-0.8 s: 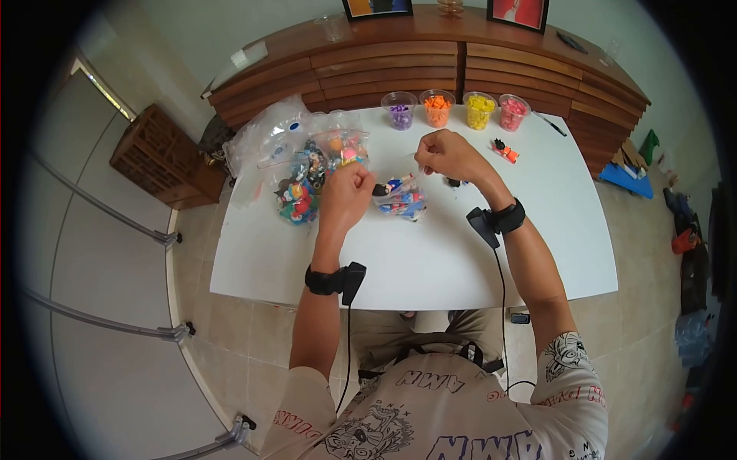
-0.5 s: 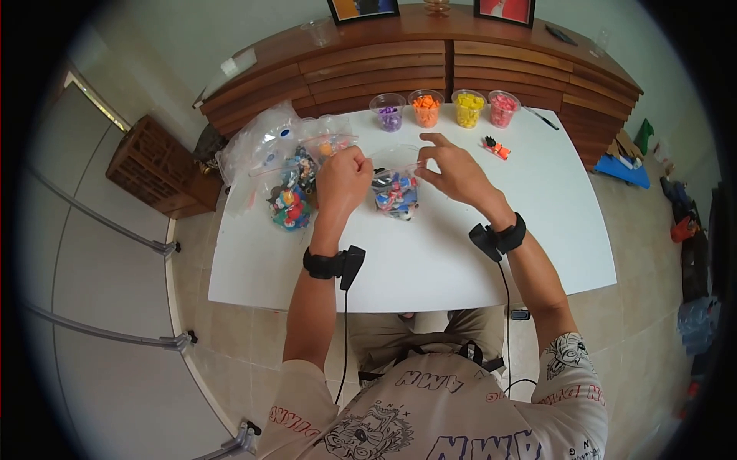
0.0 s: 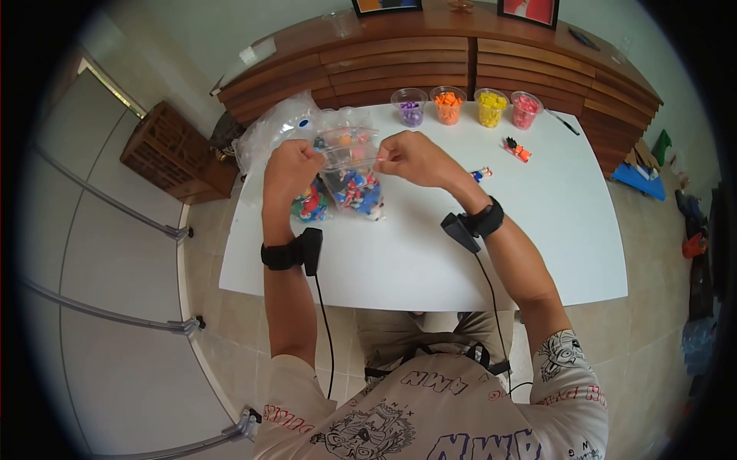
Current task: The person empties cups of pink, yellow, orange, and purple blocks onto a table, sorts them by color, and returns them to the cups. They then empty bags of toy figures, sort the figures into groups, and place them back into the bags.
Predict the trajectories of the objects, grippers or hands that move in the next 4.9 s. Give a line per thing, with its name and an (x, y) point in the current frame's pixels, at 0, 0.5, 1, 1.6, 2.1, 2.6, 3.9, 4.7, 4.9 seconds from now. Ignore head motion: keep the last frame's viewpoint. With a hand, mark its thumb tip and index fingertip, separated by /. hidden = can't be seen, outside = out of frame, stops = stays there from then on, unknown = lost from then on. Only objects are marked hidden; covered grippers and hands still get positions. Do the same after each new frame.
orange toy figure with spiky black hair: (517, 149) (517, 149) (517, 149) (490, 160) (465, 170) (344, 115) (352, 124) (344, 143) (344, 143)
blue toy figure with black hair: (479, 175) (479, 175) (479, 175) (479, 175) (462, 178) (344, 128) (423, 193) stops
left hand: (317, 159)/(310, 166) (309, 161)/(303, 164) (324, 169)/(316, 153) (292, 191)/(292, 188) (383, 221)/(381, 219) (277, 171)/(271, 163) (342, 138)/(342, 135) (327, 131)/(322, 134) (329, 136)/(325, 139)
right hand: (378, 164)/(387, 166) (355, 159)/(363, 158) (352, 159)/(357, 163) (489, 141)/(492, 130) (475, 183)/(469, 163) (348, 120)/(353, 121) (352, 112)/(358, 118) (342, 137)/(349, 140) (342, 139)/(350, 144)

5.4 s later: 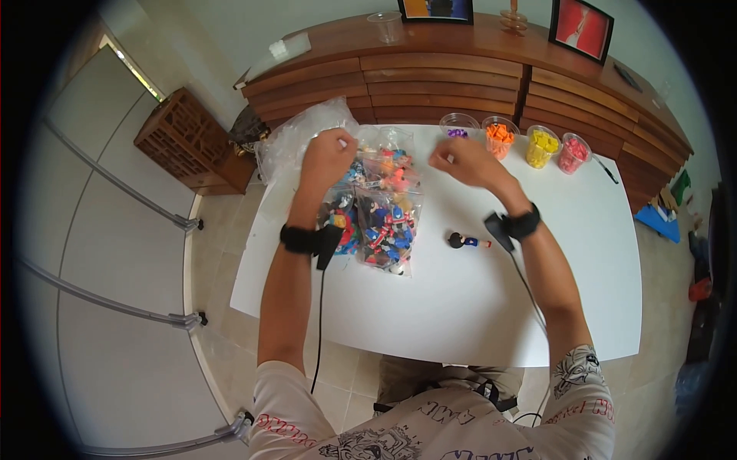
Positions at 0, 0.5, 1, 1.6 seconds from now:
blue toy figure with black hair: (468, 240) (433, 161) (324, 173) (326, 203)
left hand: (351, 146)/(347, 146) (299, 178)/(290, 184) (308, 180)/(302, 183) (307, 182)/(301, 183)
right hand: (432, 168)/(435, 166) (423, 181)/(421, 160) (315, 183)/(332, 165) (334, 196)/(340, 193)

